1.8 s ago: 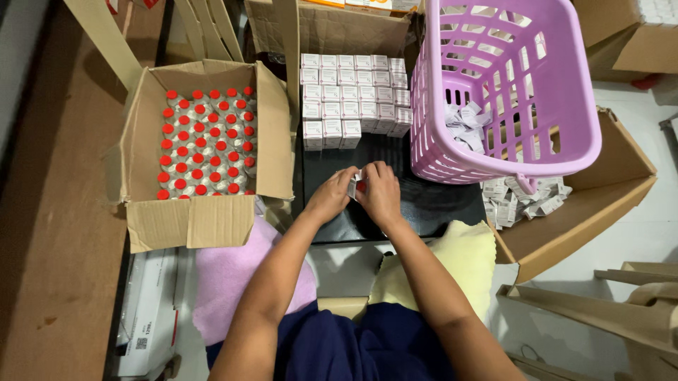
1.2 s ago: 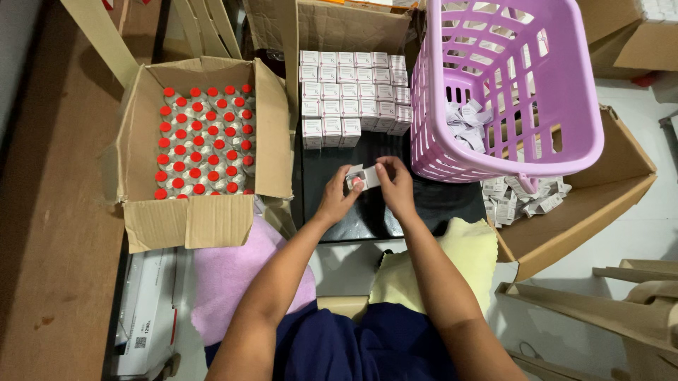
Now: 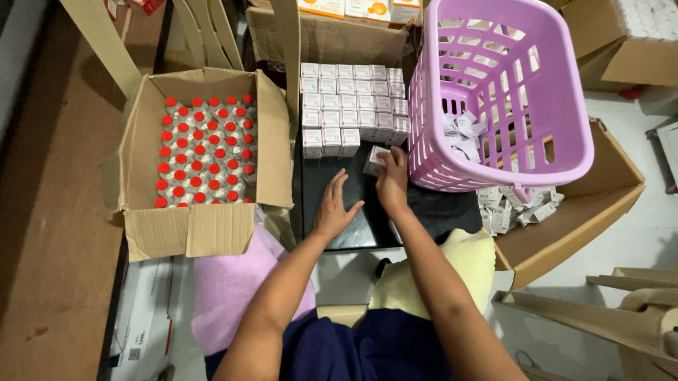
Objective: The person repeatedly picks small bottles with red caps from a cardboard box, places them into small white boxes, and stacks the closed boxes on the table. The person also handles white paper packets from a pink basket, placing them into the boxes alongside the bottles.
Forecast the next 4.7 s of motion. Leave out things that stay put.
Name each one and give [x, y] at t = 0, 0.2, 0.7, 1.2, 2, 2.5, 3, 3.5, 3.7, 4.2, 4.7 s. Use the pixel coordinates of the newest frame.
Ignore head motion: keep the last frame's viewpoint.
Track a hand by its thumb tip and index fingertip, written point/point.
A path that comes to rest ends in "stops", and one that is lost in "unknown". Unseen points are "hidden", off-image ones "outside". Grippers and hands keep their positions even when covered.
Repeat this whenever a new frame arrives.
small white carton: [377, 160] [370, 143] [368, 139] [375, 141] stops
small red-capped bottle: hidden hidden hidden hidden [307, 163] [371, 205] [381, 206] stops
left hand: [362, 204]/[346, 174] [363, 201]/[346, 172] [368, 198]/[357, 175] [230, 137]/[227, 132] [308, 160]/[296, 156] [372, 205]/[365, 196] [458, 233]/[455, 222] [493, 249]/[498, 245] [499, 246]/[504, 241] [503, 243]/[507, 238] [498, 252]/[507, 241]
right hand: [381, 169]/[379, 157] [376, 150]/[373, 142] [374, 161]/[371, 146] [318, 189]/[309, 174] [319, 193]/[324, 164] [362, 212]/[367, 192] [456, 221]/[458, 211] [471, 240]/[472, 236] [451, 242]/[454, 237] [446, 232]/[450, 223] [521, 241]/[519, 235]

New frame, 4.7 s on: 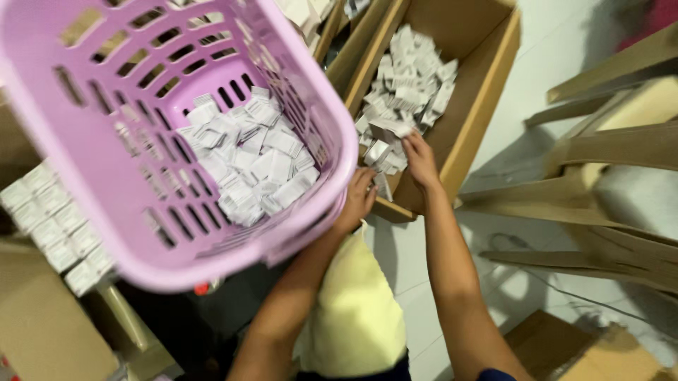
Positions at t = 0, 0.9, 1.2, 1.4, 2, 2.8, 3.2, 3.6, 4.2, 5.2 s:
small white carton: [392, 128] outside [66, 353] outside outside outside outside outside outside outside
pink plastic basket: [185, 132] [185, 132] [185, 132] [185, 132] [185, 132] [185, 132] [185, 132] [185, 132] [185, 132] [215, 116]
left hand: [377, 185]/[376, 170] [132, 358]/[64, 369] outside [111, 364]/outside [129, 358]/[40, 353] [123, 322]/[69, 322] [134, 318]/[79, 319] [130, 313]/[55, 327] [141, 295]/[81, 295] [260, 300]/[237, 287]
right hand: [404, 141]/[399, 134] [173, 308]/[153, 276] [147, 252]/[139, 262] [140, 271]/[121, 284] [157, 282]/[144, 276] [122, 325]/[112, 323] [124, 304]/[115, 297] [123, 324]/[115, 320] [152, 264]/[149, 257] [266, 241]/[258, 229]

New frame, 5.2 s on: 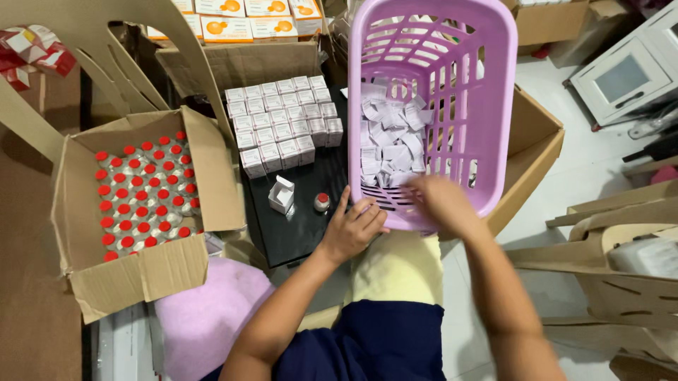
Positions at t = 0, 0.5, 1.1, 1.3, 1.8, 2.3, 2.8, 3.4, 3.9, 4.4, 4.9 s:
small red-capped bottle: [322, 201] [322, 201] [322, 201] [322, 201] [324, 206] [332, 203] [335, 204] [336, 201] [333, 183] [319, 197] [321, 204]
small white carton: [282, 197] [282, 197] [282, 197] [282, 197] [282, 197] [282, 197] [282, 197] [309, 201] [303, 198] [297, 206] [298, 211]
folded white paper leaflet: hidden hidden [402, 154] [349, 184] [320, 198] [332, 208] [331, 210] [328, 204] [325, 185] [312, 197] [314, 205]
pink plastic basket: [429, 114] [441, 109] [433, 97] [425, 102] stops
left hand: [389, 228]/[383, 211] [385, 226]/[381, 208] [374, 190]/[370, 161] [335, 219]/[318, 200] [326, 215]/[317, 202] [333, 213]/[319, 195] [338, 217]/[324, 198] [303, 196]/[310, 179] [298, 211]/[311, 195] [303, 210]/[314, 212] [299, 212]/[310, 204]
right hand: [409, 196]/[405, 188] [385, 142]/[385, 135] [411, 161]/[425, 153] [360, 188]/[367, 186] [335, 203]/[329, 197] [339, 213]/[336, 192] [336, 211]/[343, 190] [328, 209]/[337, 189] [321, 194]/[325, 175] [319, 206]/[316, 184] [324, 216]/[312, 198]

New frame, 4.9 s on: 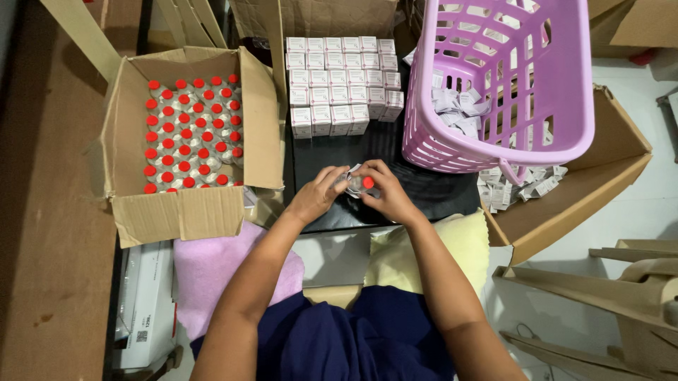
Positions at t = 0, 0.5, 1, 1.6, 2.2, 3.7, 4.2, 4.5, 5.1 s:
small red-capped bottle: [362, 183] [355, 182] [357, 183] [356, 179] [348, 173] hidden hidden hidden hidden
small white carton: [349, 181] [348, 184] [348, 182] [350, 180] [347, 177] [343, 174] [349, 178] [369, 170] [382, 118]
left hand: [336, 190]/[349, 182] [337, 190]/[342, 173] [340, 190]/[345, 169] [339, 191]/[343, 171] [338, 188]/[335, 167] [344, 186]/[337, 162] [346, 191]/[340, 170] [375, 187]/[365, 170] [385, 139]/[382, 124]
right hand: [362, 197]/[353, 177] [354, 194]/[349, 172] [354, 194]/[353, 174] [355, 187]/[358, 175] [360, 195]/[341, 182] [340, 186]/[345, 172] [354, 179]/[361, 161] [424, 151]/[449, 133] [445, 163]/[455, 156]

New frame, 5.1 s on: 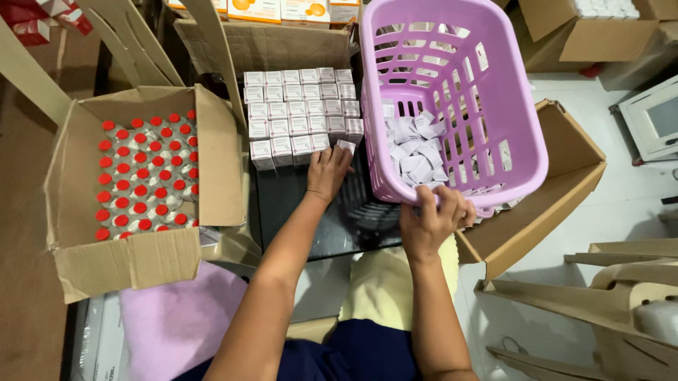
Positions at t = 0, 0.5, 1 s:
small white carton: [344, 149] [318, 147] [325, 144]
pink plastic basket: [449, 108] [473, 128] [481, 132]
left hand: [351, 166]/[346, 152] [352, 157]/[339, 140] [364, 98]/[369, 80]
right hand: [410, 195]/[419, 190] [427, 200]/[440, 197] [427, 215]/[433, 211]

